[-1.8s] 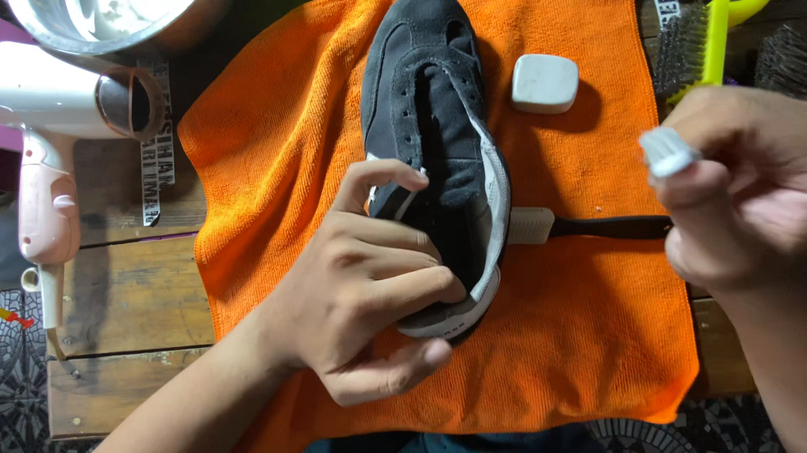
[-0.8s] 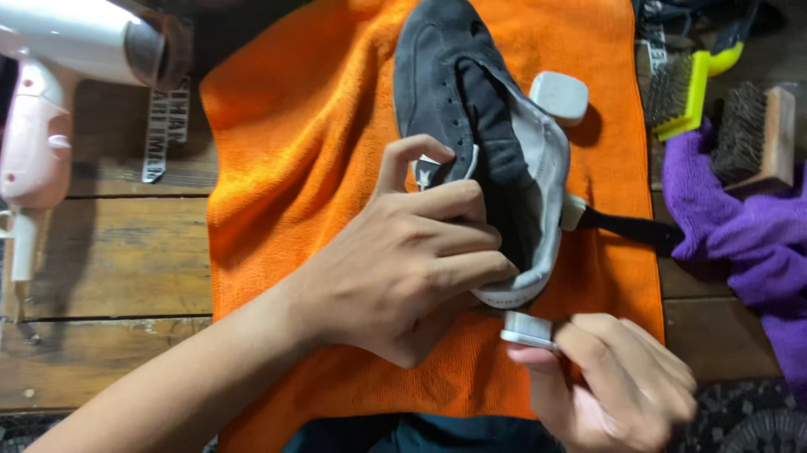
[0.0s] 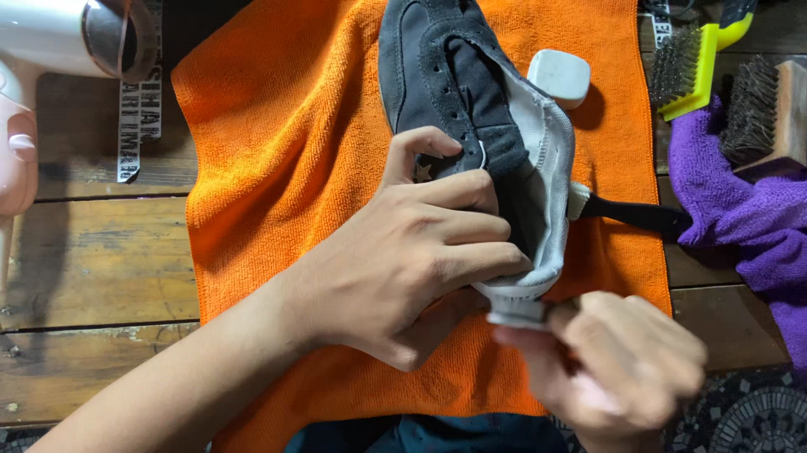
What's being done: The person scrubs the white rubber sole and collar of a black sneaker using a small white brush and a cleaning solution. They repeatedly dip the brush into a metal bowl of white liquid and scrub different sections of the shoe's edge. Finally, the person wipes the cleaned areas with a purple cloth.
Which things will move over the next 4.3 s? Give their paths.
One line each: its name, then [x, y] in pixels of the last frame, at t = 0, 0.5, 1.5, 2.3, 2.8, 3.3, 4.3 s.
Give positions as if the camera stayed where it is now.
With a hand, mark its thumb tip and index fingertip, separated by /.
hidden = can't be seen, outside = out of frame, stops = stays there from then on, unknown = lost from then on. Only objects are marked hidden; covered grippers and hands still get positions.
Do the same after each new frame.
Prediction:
black sneaker with white collar: [479, 138] [480, 142] [481, 153] [487, 156] [486, 142] [442, 142] [410, 111]
small white toothbrush: [547, 326] [541, 327] [553, 322] [547, 322] [595, 275] [718, 64] outside
left hand: [453, 303]/[499, 282] [471, 291]/[490, 289] [474, 292]/[478, 288] [466, 305]/[482, 290] [472, 294]/[472, 291] [468, 328]/[430, 303] [430, 260]/[436, 266]
right hand: [498, 328]/[547, 334] [490, 329]/[538, 321] [508, 318]/[554, 321] [511, 318]/[559, 337] [598, 260]/[613, 286] [724, 87]/[698, 37] outside

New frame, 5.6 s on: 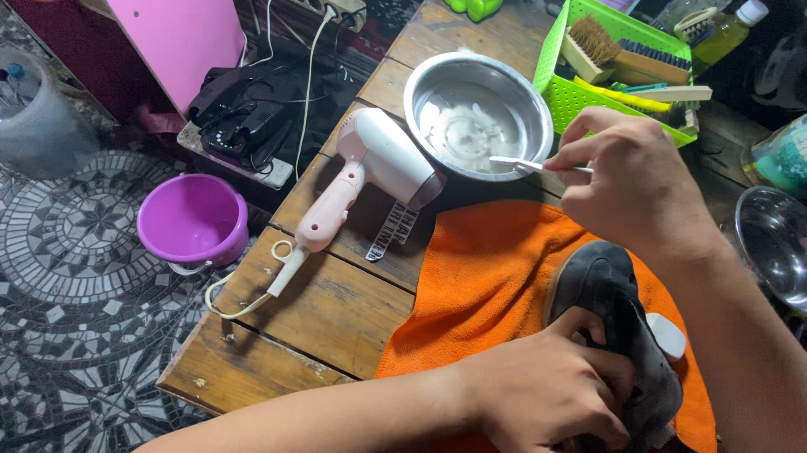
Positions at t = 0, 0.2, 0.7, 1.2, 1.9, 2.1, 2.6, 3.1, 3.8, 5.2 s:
black sneaker with white collar: [618, 337] [617, 338] [632, 340] [641, 381] [647, 384] [643, 381] [642, 380] stops
small white toothbrush: [545, 167] [536, 172] [615, 204] [676, 332] outside outside outside outside outside outside
left hand: [581, 448]/[603, 451] [575, 452]/[601, 452] [580, 440]/[563, 426] outside outside outside outside outside outside outside
right hand: [577, 179]/[547, 169] [564, 183]/[535, 174] [629, 231]/[609, 220] unknown

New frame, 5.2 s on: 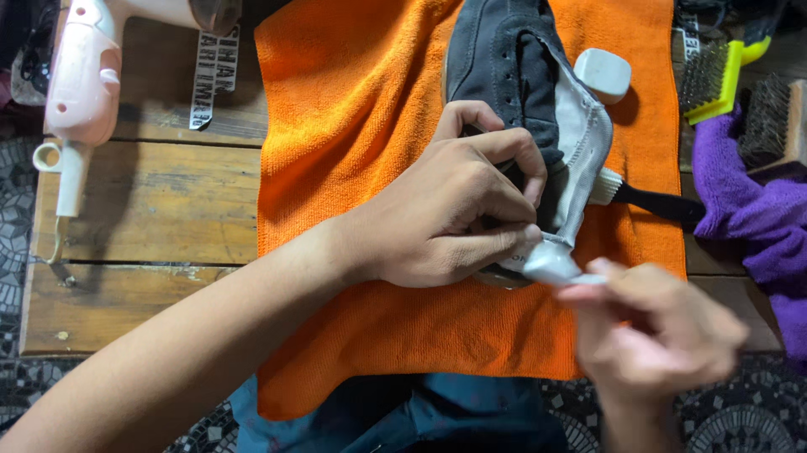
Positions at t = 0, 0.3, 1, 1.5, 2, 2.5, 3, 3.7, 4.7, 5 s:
black sneaker with white collar: [530, 123] [532, 122] [532, 120] [529, 122] [526, 124] [523, 116] [525, 117] [524, 119] [541, 114] [547, 119]
small white toothbrush: [593, 281] [560, 290] [566, 286] [559, 281] [560, 282] [598, 285] [602, 283] [559, 284] [638, 276] [579, 281]
left hand: [544, 240]/[507, 257] [545, 237]/[504, 263] [545, 232]/[504, 257] [543, 235]/[512, 256] [542, 235]/[513, 254] [540, 237]/[515, 255] [539, 236]/[512, 255] [538, 234]/[507, 256] [547, 279]/[494, 258] [539, 281]/[503, 261]
right hand: [577, 273]/[607, 275] [543, 282]/[585, 280] [544, 277]/[587, 278] [535, 287]/[578, 287] [535, 281]/[579, 284] [569, 277]/[596, 279] [565, 277]/[586, 278] [546, 270]/[587, 273] [627, 268]/[625, 272] [562, 293]/[572, 283]

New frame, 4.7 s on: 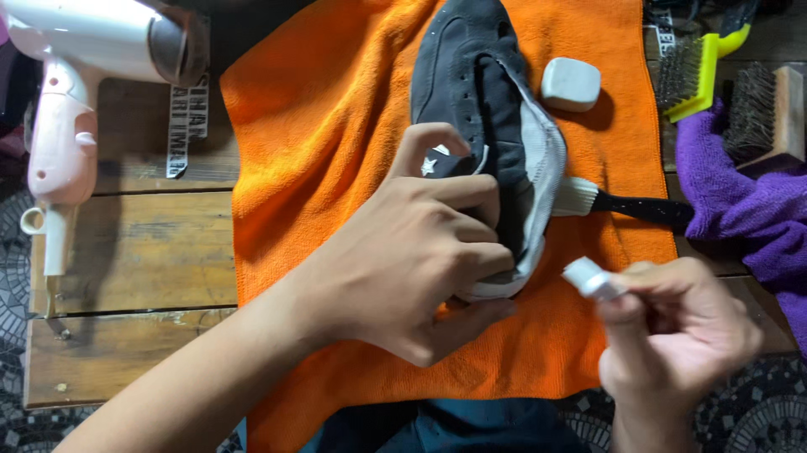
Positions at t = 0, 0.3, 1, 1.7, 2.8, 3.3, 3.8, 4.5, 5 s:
black sneaker with white collar: [489, 145] [497, 148] [465, 168] [458, 193] [475, 192] [472, 199] [464, 194] [461, 201] [457, 201]
small white toothbrush: [620, 293] [553, 305] [550, 328] [537, 329] [531, 333] [536, 308] [512, 340] [501, 366] [520, 333]
left hand: [509, 311]/[455, 292] [502, 314]/[463, 295] [504, 333]/[471, 303] [509, 346]/[476, 327] [509, 351]/[486, 318] [504, 334]/[488, 321] [498, 345]/[476, 325] [500, 366]/[473, 325] [490, 361]/[463, 332]
right hand: [606, 287]/[609, 288] [533, 321]/[550, 305] [544, 330]/[533, 304] [518, 343]/[530, 332] [506, 352]/[521, 349] [527, 331]/[537, 360] [504, 337]/[521, 349] [517, 356]/[527, 371] [498, 353]/[513, 352]

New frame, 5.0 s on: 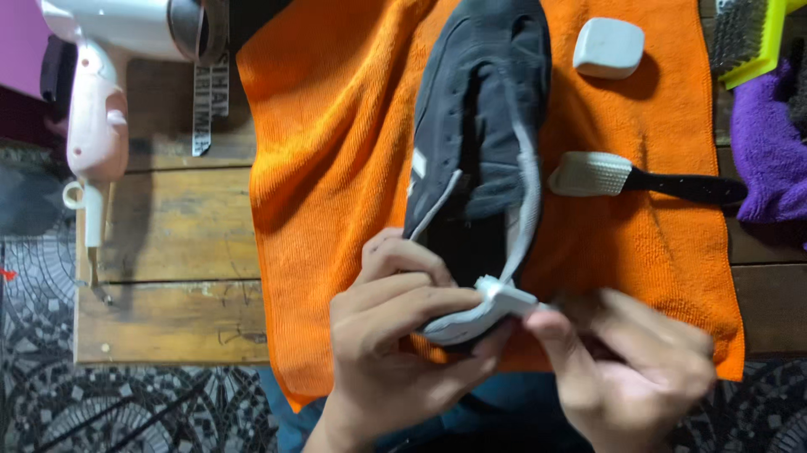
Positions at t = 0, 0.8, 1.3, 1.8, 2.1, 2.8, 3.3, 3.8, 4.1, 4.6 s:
black sneaker with white collar: [479, 164] [486, 160] [483, 158] [486, 159] [484, 160] [483, 161] [492, 159] [529, 166] [538, 181] [694, 122]
small white toothbrush: [542, 308] [521, 334] [539, 297] [549, 288] [629, 292] [521, 338] [572, 315] [768, 315] [708, 349] outside
left hand: [506, 333]/[480, 302] [516, 338]/[489, 299] [514, 330]/[486, 294] [513, 324]/[478, 300] [510, 313]/[491, 302] [513, 320]/[487, 306] [529, 315]/[521, 291] [530, 353]/[565, 280] [515, 278]/[514, 294] [740, 169]/[631, 145]
right hand: [517, 327]/[533, 327] [502, 329]/[526, 321] [510, 317]/[523, 319] [517, 314]/[542, 312] [588, 285]/[607, 283] [520, 341]/[531, 320] [563, 312]/[562, 296] [752, 321]/[744, 308] [689, 343]/[697, 320] outside

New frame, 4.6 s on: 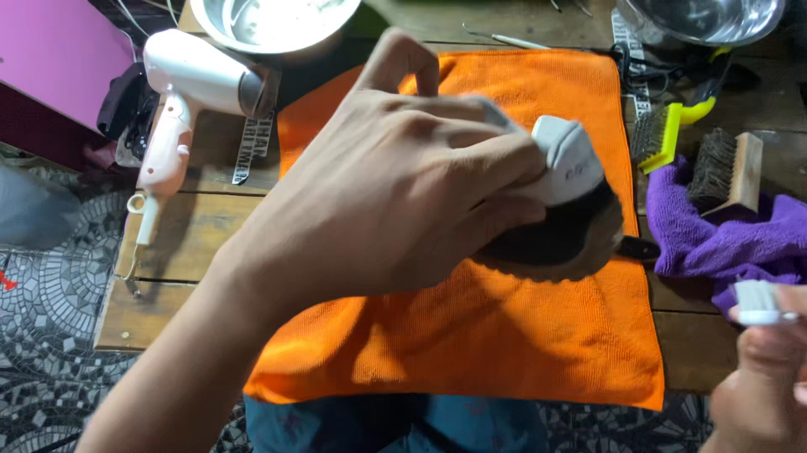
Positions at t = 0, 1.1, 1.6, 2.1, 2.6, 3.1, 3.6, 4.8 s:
black sneaker with white collar: [536, 182] [515, 203] [513, 202] [508, 202] [511, 199] [513, 203] [506, 219] [464, 246]
small white toothbrush: [775, 315] [616, 302] [594, 306] [598, 300] [626, 288] [626, 280] [645, 258] [581, 337]
left hand: [556, 206]/[511, 193] [569, 270]/[555, 263] [561, 265]/[556, 267] [559, 262]/[554, 262] [570, 261]/[551, 262] [570, 267]/[555, 268] [546, 293]/[541, 298] [581, 331]/[556, 314]
right hand: [745, 312]/[735, 286] [599, 305]/[613, 291] [599, 307]/[609, 290] [582, 296]/[607, 291] [617, 282]/[624, 282] [620, 272]/[624, 275] [632, 252]/[635, 254] [572, 350]/[591, 325]

